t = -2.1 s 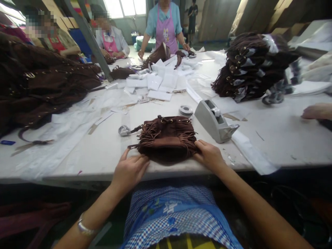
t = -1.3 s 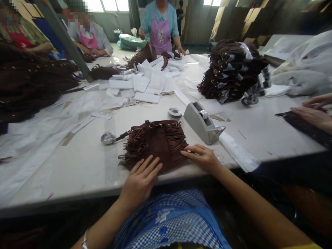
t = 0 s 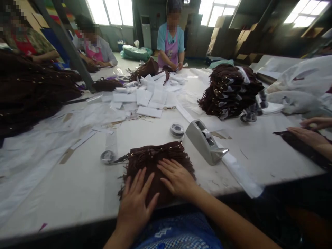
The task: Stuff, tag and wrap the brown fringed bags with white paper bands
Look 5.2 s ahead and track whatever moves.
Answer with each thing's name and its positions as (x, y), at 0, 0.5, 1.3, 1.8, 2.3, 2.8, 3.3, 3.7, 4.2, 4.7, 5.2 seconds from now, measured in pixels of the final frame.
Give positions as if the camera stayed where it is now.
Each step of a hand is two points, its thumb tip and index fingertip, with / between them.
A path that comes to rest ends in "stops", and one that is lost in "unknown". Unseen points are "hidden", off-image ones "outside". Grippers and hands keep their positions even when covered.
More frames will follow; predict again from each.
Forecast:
brown fringed bag: (157, 172) (157, 170) (155, 171) (154, 169) (155, 166) (158, 165) (159, 164) (158, 163) (158, 159) (156, 158) (156, 156)
left hand: (151, 190)/(149, 172) (164, 179)/(165, 163) (159, 185)/(165, 172) (166, 196)/(172, 185) (150, 165)/(158, 164) (156, 150)/(162, 157) (165, 170)/(166, 177) (165, 169)/(167, 177) (161, 166)/(164, 172) (168, 142)/(173, 142) (175, 144)/(172, 146)
right hand: (161, 179)/(156, 166) (163, 176)/(159, 160) (167, 170)/(164, 160) (172, 168)/(165, 162) (159, 157)/(151, 152) (177, 145)/(170, 141) (177, 142)/(176, 143) (181, 141)/(181, 140) (164, 152)/(155, 149) (165, 164)/(161, 165) (167, 170)/(162, 174)

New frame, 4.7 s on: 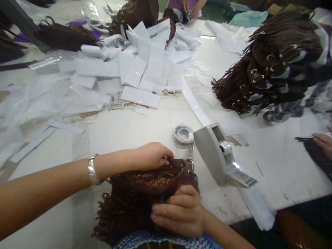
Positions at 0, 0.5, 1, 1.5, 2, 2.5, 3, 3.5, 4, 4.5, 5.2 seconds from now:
left hand: (167, 161)/(175, 162) (178, 171)/(174, 175) (175, 162)/(185, 166) (168, 158)/(166, 165) (148, 183)/(152, 185) (146, 163)/(144, 166) (135, 159)/(135, 162) (133, 177)/(127, 184) (123, 184)/(122, 184) (105, 171)/(110, 170) (103, 244)/(108, 245)
right hand: (162, 217)/(156, 223) (166, 244)/(155, 247) (167, 248)/outside (171, 246)/outside (164, 224)/(160, 230) (171, 230)/(164, 226) (172, 225)/(161, 218) (161, 223)/(152, 214) (161, 223)/(147, 218) (157, 198)/(142, 189) (149, 203)/(138, 196)

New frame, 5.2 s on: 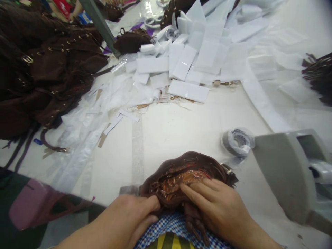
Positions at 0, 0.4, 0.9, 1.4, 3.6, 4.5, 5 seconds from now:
brown fringed bag: (186, 185) (186, 194) (183, 198) (180, 201) (177, 201) (177, 201) (189, 225)
white paper band: hidden hidden hidden hidden hidden (183, 113) (185, 151)
left hand: (154, 211)/(157, 214) (169, 201)/(173, 165) (163, 171)/(164, 154) (175, 232)/(189, 226) unknown
right hand: (193, 198)/(181, 187) (196, 197)/(191, 176) (200, 164)/(203, 153) (201, 228)/(196, 209) (161, 124)/(156, 123) (180, 116)/(206, 84) unknown

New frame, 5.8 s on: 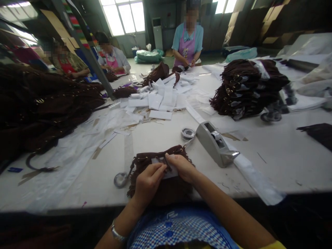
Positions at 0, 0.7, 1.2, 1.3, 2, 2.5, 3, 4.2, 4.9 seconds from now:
brown fringed bag: (162, 176) (156, 185) stops
white paper band: (165, 168) (163, 172) (163, 177) (162, 178) (160, 177) (160, 174) (158, 181) stops
left hand: (163, 171)/(168, 166) (162, 169)/(160, 167) (162, 174)/(160, 171) (162, 175)/(161, 172) (156, 179)/(158, 171) (160, 184)/(162, 172) (159, 182)/(158, 176) (158, 182)/(154, 178) (159, 183)/(156, 179)
right hand: (166, 155)/(164, 163) (166, 163)/(164, 171) (171, 174)/(165, 172) (167, 177)/(164, 174) (160, 173)/(163, 181) (161, 173)/(162, 180) (160, 176)/(156, 178) (240, 153)/(237, 156) (164, 179)/(160, 171)

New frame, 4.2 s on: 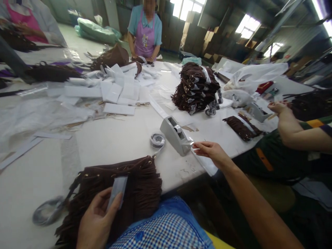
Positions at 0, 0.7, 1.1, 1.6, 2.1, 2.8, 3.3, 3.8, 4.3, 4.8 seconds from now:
white paper band: (118, 192) (115, 194) (113, 196) (115, 197) (116, 195) (118, 193) (119, 192) (115, 193) (113, 196) (112, 195)
left hand: (120, 192)/(115, 188) (121, 193)/(117, 189) (119, 196)/(117, 190) (119, 196)/(119, 191) (120, 196)/(116, 190) (121, 195)/(116, 189) (121, 196)/(116, 189) (120, 199)/(117, 188) (119, 202)/(117, 189) (115, 202)/(114, 187)
right hand: (196, 142)/(193, 144) (127, 188)/(122, 179) (120, 186)/(120, 162) (130, 187)/(118, 165) (150, 171)/(144, 156) (198, 137)/(196, 139) (193, 149)/(192, 151) (129, 195)/(129, 198) (115, 199)/(124, 205) (125, 192)/(130, 192)

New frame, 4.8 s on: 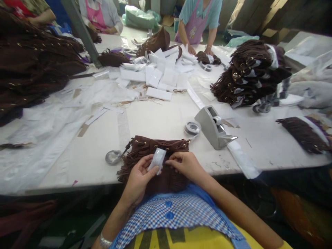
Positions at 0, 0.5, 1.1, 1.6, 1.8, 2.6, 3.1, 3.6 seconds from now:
brown fringed bag: (156, 165) (156, 165) (164, 151) (166, 149) (165, 145) (162, 135) (165, 142) (165, 143)
white paper band: (158, 160) (161, 154) (171, 135) (171, 135) (171, 135) (171, 135) (171, 135) (164, 123)
coiled wrapped strap: (192, 128) (192, 128) (192, 128) (183, 113) (178, 114) (166, 136) hidden hidden
left hand: (159, 167)/(156, 156) (162, 161)/(151, 145) (168, 173)/(172, 161) (164, 168)/(168, 166) (153, 132)/(154, 125) (161, 133)/(167, 131) (157, 125)/(158, 125) (170, 145)/(176, 136)
right hand: (166, 162)/(168, 164) (165, 163)/(167, 141) (196, 145)/(191, 135) (183, 112)/(190, 107) (182, 111)/(182, 107) (173, 143)/(159, 126) (171, 135)/(168, 133) (167, 132)/(168, 129)

